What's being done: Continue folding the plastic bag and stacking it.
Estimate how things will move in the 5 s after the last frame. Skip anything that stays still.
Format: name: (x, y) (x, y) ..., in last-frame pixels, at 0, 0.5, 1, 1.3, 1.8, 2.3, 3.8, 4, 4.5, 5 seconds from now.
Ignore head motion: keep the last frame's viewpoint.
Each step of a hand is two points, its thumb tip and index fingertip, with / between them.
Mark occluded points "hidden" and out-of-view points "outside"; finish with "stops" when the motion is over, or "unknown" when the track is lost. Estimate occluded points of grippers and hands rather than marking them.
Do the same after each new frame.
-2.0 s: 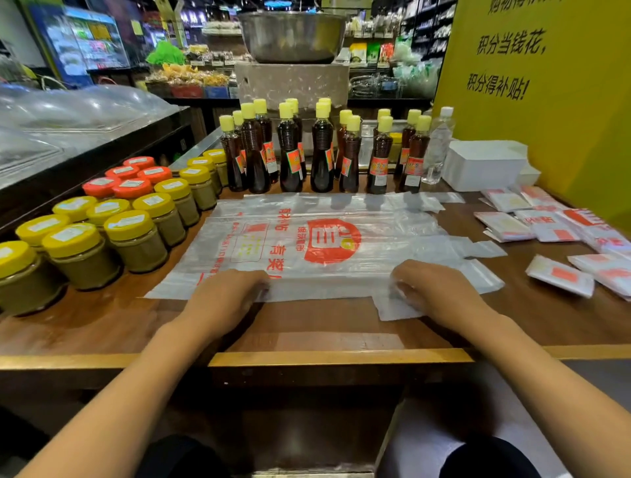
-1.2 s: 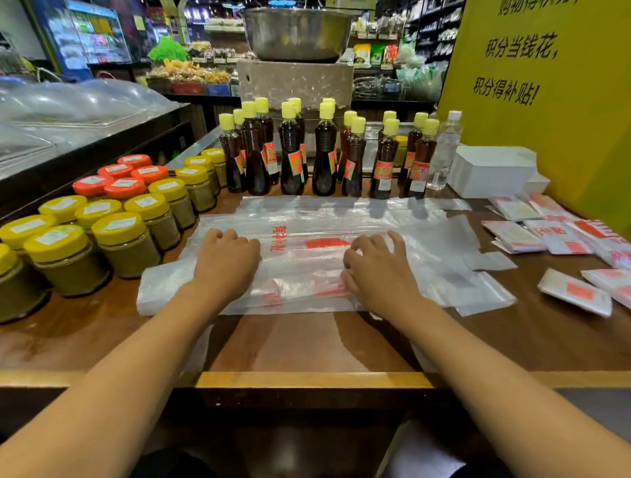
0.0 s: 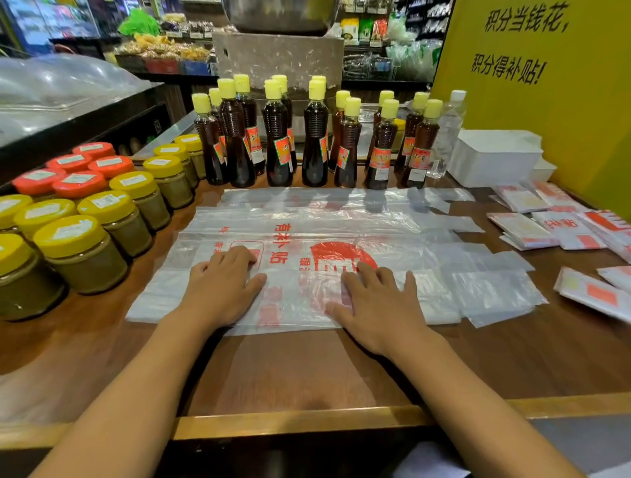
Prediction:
translucent plastic bag with red print: (315, 276) (319, 275) (327, 277) (321, 277) (300, 276) (295, 267) (312, 285) (311, 285) (318, 291) (314, 292)
left hand: (264, 270)/(255, 255) (300, 281)/(292, 262) (298, 298)/(288, 263) (275, 293)/(264, 263) (291, 286)/(289, 256) (291, 290)/(281, 254) (276, 288)/(275, 271) (274, 298)/(270, 268) (306, 267)/(307, 249) (303, 285)/(288, 251)
right hand: (329, 299)/(342, 273) (326, 302)/(343, 274) (364, 298)/(374, 263) (374, 292)/(385, 266) (320, 229)/(324, 226) (319, 209)/(320, 209) (320, 278)/(314, 265) (319, 286)/(311, 260) (321, 285)/(316, 258) (322, 291)/(335, 256)

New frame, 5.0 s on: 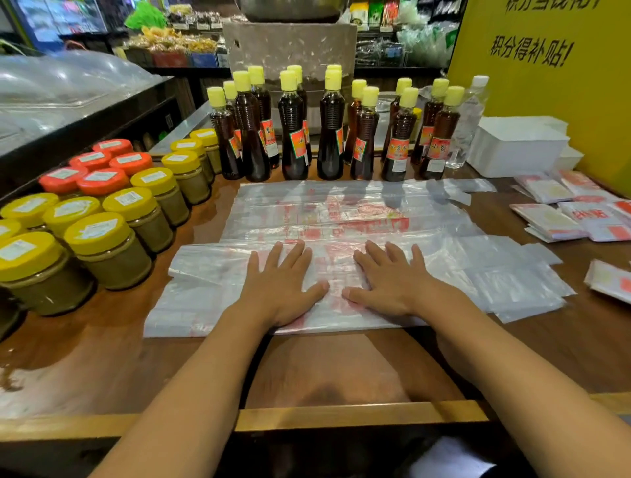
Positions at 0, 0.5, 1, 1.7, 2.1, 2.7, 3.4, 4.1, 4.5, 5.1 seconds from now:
translucent plastic bag with red print: (335, 286) (331, 283) (337, 283) (345, 281) (345, 282) (346, 293) (348, 293) (353, 293) (340, 266) (353, 257)
left hand: (324, 279)/(308, 245) (275, 256)/(257, 235) (264, 254)/(244, 234) (327, 290)/(318, 254) (333, 298)/(331, 273) (345, 335)/(334, 279) (345, 340)/(340, 287) (317, 286)/(298, 299) (307, 253)/(286, 262) (288, 241)/(268, 255)
right hand: (344, 285)/(355, 250) (360, 257)/(367, 233) (393, 251)/(403, 224) (352, 282)/(362, 245) (357, 293)/(350, 271) (358, 334)/(353, 280) (371, 323)/(359, 307) (410, 283)/(435, 288) (391, 239)/(399, 240) (448, 216)/(456, 227)

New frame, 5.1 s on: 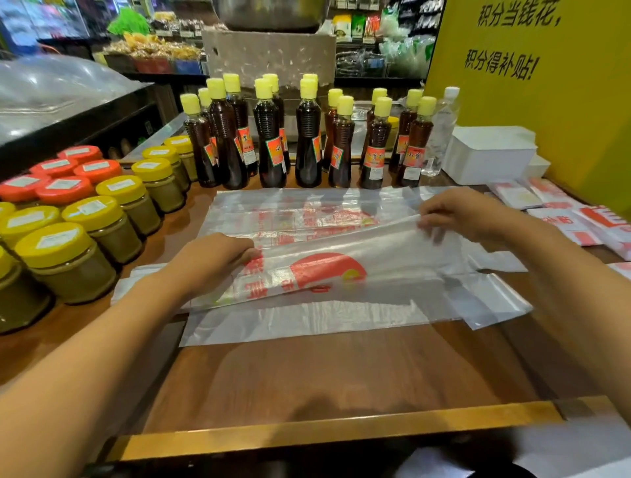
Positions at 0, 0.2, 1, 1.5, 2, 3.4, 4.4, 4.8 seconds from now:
translucent plastic bag with red print: (325, 266) (324, 265) (307, 271) (300, 276) (303, 277) (311, 271) (299, 277) (333, 277)
left hand: (259, 250)/(239, 265) (258, 247)/(241, 263) (257, 247)/(253, 253) (259, 253)/(262, 254) (255, 256)/(260, 254) (289, 266)/(282, 240) (208, 279)/(198, 255) (297, 268)/(291, 233)
right hand: (419, 224)/(427, 234) (427, 218)/(417, 214) (330, 251)/(328, 238) (337, 239)/(337, 247) (337, 254)/(328, 252) (351, 257)/(355, 233) (295, 277)/(309, 248) (312, 270)/(316, 245)

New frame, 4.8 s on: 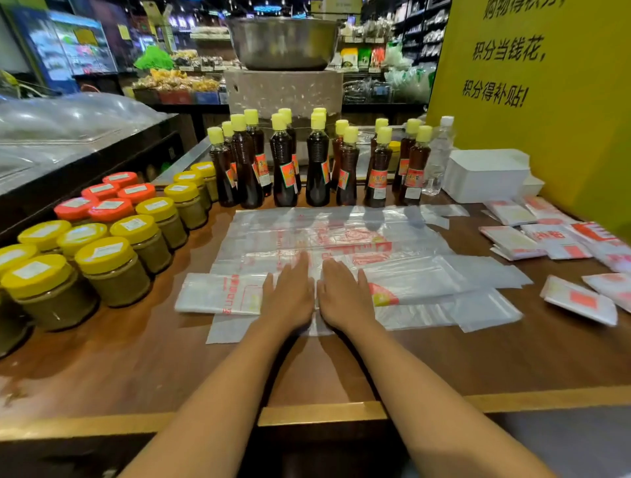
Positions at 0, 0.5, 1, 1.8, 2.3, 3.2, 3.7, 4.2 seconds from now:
translucent plastic bag with red print: (340, 286) (339, 289) (334, 290) (310, 292) (309, 292) (309, 289) (305, 292) (304, 301)
left hand: (309, 277)/(303, 247) (308, 280)/(295, 258) (297, 281)/(284, 259) (392, 289)/(381, 280) (396, 296)/(385, 267) (391, 294)/(378, 265) (387, 287)/(374, 255) (396, 296)/(390, 277)
right hand: (322, 279)/(326, 258) (390, 276)/(401, 255) (416, 277)/(429, 260) (445, 280)/(445, 282) (451, 278)/(455, 278) (487, 245)/(482, 242) (420, 300)/(424, 257) (436, 269)/(428, 264)

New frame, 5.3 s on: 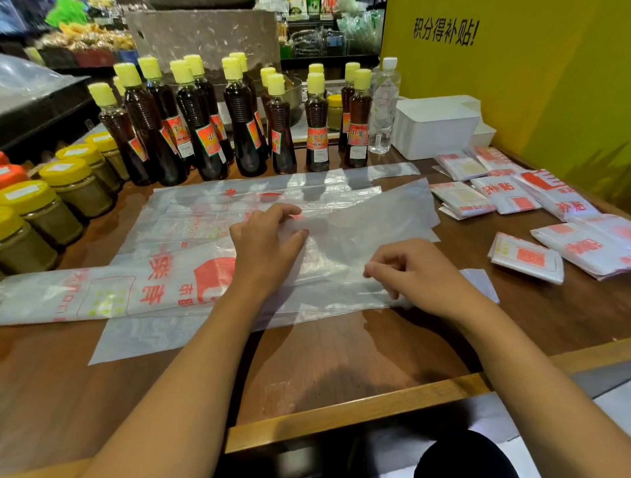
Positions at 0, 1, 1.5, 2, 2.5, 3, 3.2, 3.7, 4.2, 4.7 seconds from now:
translucent plastic bag with red print: (219, 274) (221, 282) (175, 291) (178, 292) (178, 293) (185, 293) (186, 297) (187, 297) (170, 303) (172, 298)
left hand: (303, 228)/(299, 211) (343, 270)/(339, 242) (257, 236)/(273, 228) (295, 293)/(292, 257) (306, 294)/(288, 256) (301, 294)/(285, 252) (307, 296)/(292, 254) (295, 287)/(282, 239) (292, 281)/(288, 256) (298, 286)/(297, 252)
right hand: (368, 265)/(365, 276) (366, 239)/(365, 246) (306, 279)/(317, 251) (328, 263)/(328, 240) (320, 247)/(333, 232) (330, 231)/(340, 212) (312, 218)/(328, 235) (320, 241)/(327, 213) (291, 232)/(285, 217) (278, 242)/(277, 217)

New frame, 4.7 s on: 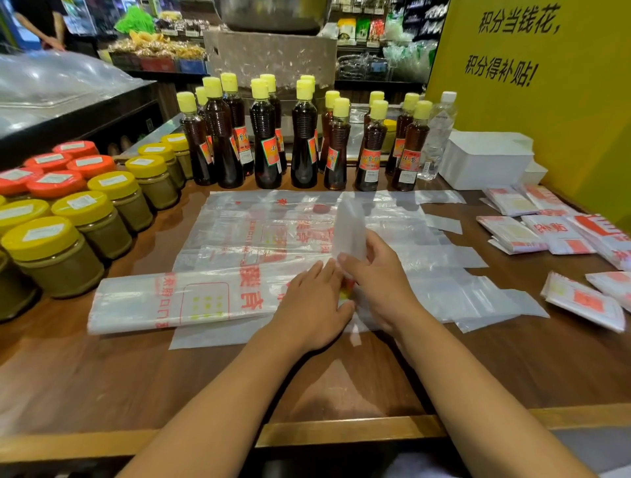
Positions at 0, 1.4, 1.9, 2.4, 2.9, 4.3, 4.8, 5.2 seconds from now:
translucent plastic bag with red print: (237, 294) (187, 320) (193, 319) (199, 312) (228, 308) (250, 304) (261, 298) (304, 286)
left hand: (352, 299)/(350, 266) (262, 287)/(257, 291) (266, 291)/(253, 266) (262, 284)/(245, 240) (294, 298)/(297, 264) (311, 318)/(320, 285) (320, 303)/(324, 277) (289, 224)/(275, 198)
right hand: (340, 255)/(343, 231) (292, 295)/(293, 290) (314, 276)/(326, 266) (314, 270)/(318, 256) (328, 266)/(319, 241) (344, 260)/(358, 230) (324, 267)/(324, 257) (348, 239)/(341, 219)

